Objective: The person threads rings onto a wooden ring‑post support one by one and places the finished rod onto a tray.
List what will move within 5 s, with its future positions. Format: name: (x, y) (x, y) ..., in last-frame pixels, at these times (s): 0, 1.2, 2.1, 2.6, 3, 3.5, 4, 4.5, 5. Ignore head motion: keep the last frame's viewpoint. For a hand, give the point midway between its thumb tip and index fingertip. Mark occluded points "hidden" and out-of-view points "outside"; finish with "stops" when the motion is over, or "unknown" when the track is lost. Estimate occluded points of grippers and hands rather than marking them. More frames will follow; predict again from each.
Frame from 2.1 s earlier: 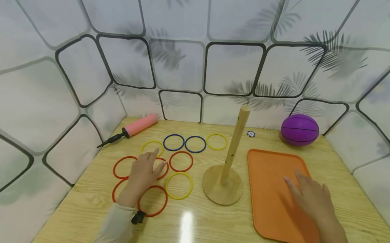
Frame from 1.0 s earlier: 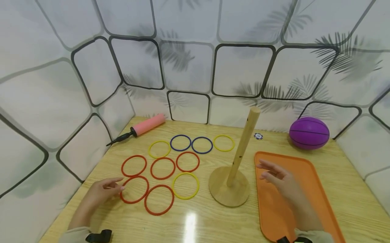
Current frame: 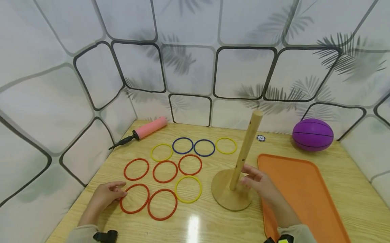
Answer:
red plastic ring: (135, 198) (129, 193) (177, 162) (189, 144) (200, 127) (220, 116) (244, 113) (245, 130) (236, 151)
left hand: (126, 189) (120, 183) (166, 149) (178, 132) (189, 115) (208, 102) (228, 100) (231, 116) (224, 139)
right hand: (240, 172) (234, 173) (237, 176) (240, 185) (241, 191) stops

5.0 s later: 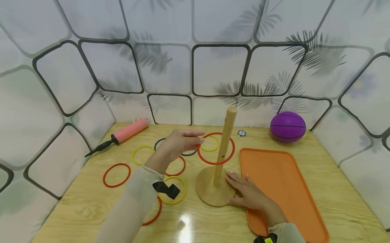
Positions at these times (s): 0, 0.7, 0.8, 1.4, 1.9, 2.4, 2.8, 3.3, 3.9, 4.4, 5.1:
red plastic ring: (216, 148) (208, 171) (209, 172) (208, 179) (208, 184) stops
left hand: (204, 137) (199, 161) (199, 162) (199, 166) (199, 171) (196, 173) (195, 173) (188, 169) (170, 154) (167, 143) (168, 144)

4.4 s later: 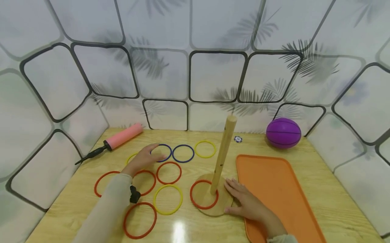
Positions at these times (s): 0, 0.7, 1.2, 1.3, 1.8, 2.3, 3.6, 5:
blue plastic ring: (160, 153) (160, 153) (161, 152) (161, 152) (161, 151) (160, 149) (181, 131) (218, 108)
left hand: (163, 149) (164, 150) (164, 151) (164, 150) (163, 149) (163, 145) (183, 127) (219, 101)

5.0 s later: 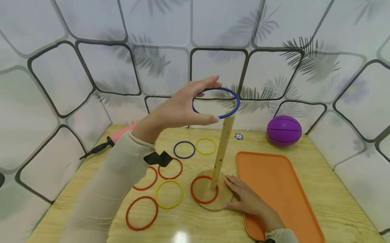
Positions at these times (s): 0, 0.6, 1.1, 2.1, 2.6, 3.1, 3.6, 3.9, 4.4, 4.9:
blue plastic ring: (216, 103) (226, 124) (218, 143) (208, 171) (206, 178) (206, 184) stops
left hand: (218, 97) (228, 117) (220, 137) (210, 167) (209, 175) (208, 182) unknown

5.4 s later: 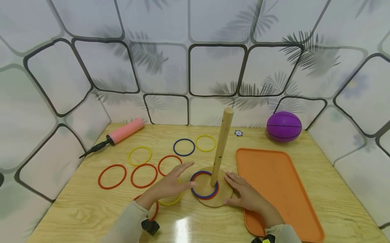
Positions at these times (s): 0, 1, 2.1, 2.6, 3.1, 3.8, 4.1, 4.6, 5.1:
red plastic ring: (143, 210) (143, 210) (142, 210) (142, 210) (146, 207) (164, 185) (169, 174) (176, 148) (185, 134)
left hand: (194, 172) (148, 196) (146, 207) (146, 207) (152, 203) (170, 181) (175, 171) (180, 144) (189, 129)

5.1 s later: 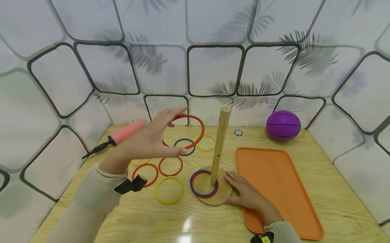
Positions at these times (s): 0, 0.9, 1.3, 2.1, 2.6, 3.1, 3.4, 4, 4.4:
red plastic ring: (183, 133) (213, 117) (217, 126) (216, 145) (214, 163) (208, 177) (207, 180) stops
left hand: (187, 128) (214, 112) (218, 119) (217, 140) (215, 160) (210, 173) (210, 177) (210, 180) (210, 180)

